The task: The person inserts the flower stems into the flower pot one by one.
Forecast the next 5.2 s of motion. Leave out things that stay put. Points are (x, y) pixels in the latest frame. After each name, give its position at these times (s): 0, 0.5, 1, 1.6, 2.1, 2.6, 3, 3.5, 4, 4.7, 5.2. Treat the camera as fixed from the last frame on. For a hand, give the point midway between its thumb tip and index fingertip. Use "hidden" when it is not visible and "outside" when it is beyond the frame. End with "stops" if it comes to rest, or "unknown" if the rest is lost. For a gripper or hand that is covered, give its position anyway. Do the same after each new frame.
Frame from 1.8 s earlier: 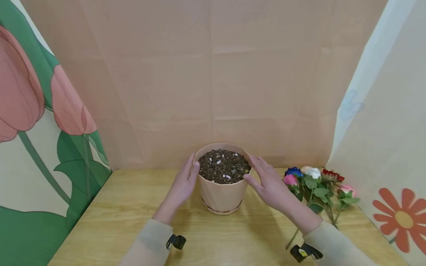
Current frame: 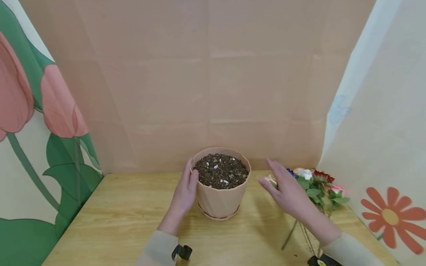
bright pink rose: (284, 182) (284, 182) (284, 182) (284, 182) (284, 182) (284, 182) (284, 182) (288, 183) (284, 182) (281, 149) (280, 114)
right hand: (271, 169) (291, 174) (307, 184) (311, 199) (310, 205) (306, 213) (307, 209) (312, 215) (309, 216) (297, 187) (286, 156)

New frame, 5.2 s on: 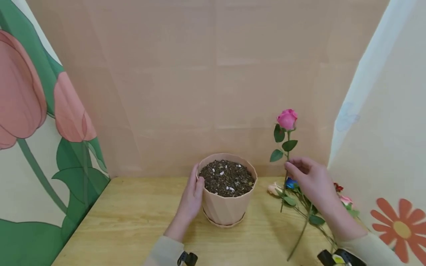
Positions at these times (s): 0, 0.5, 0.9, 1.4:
bright pink rose: (288, 121) (279, 90) (283, 78) (257, 86)
right hand: (293, 163) (280, 137) (278, 129) (251, 130)

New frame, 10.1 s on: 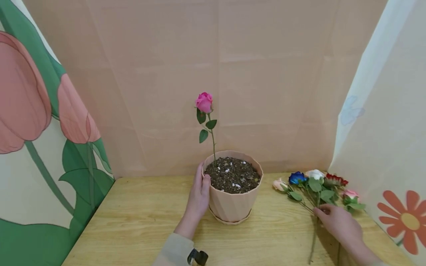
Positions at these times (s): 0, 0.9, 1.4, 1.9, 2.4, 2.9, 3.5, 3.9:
white rose: (315, 175) (310, 137) (304, 114) (287, 87) (273, 72) (265, 75) (245, 88) (234, 91)
right hand: (323, 209) (318, 180) (307, 160) (288, 139) (271, 127) (254, 124) (239, 128) (234, 130)

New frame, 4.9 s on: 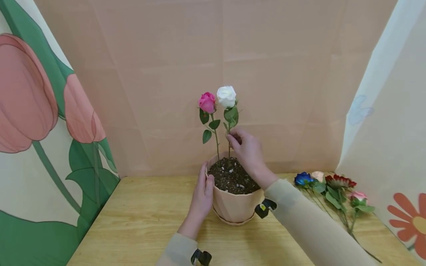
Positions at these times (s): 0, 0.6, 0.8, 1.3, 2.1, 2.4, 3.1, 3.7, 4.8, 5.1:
white rose: (226, 97) (223, 101) (225, 102) (226, 102) (233, 102) (229, 102) (226, 105) (223, 106) hidden hidden
right hand: (236, 136) (234, 140) (236, 140) (235, 141) (235, 138) (237, 140) (238, 145) (235, 147) unknown

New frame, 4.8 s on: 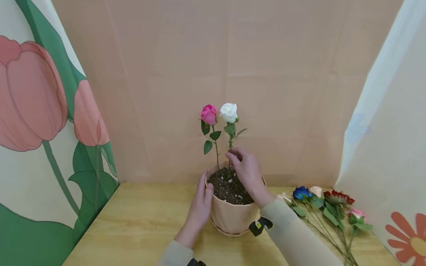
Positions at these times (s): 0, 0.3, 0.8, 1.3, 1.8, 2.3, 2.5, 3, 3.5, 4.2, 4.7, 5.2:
pale peach rosebud: (284, 198) (284, 198) (284, 198) (284, 198) (284, 198) (284, 198) (284, 198) (284, 198) (284, 198) (284, 198) (278, 199) (285, 184)

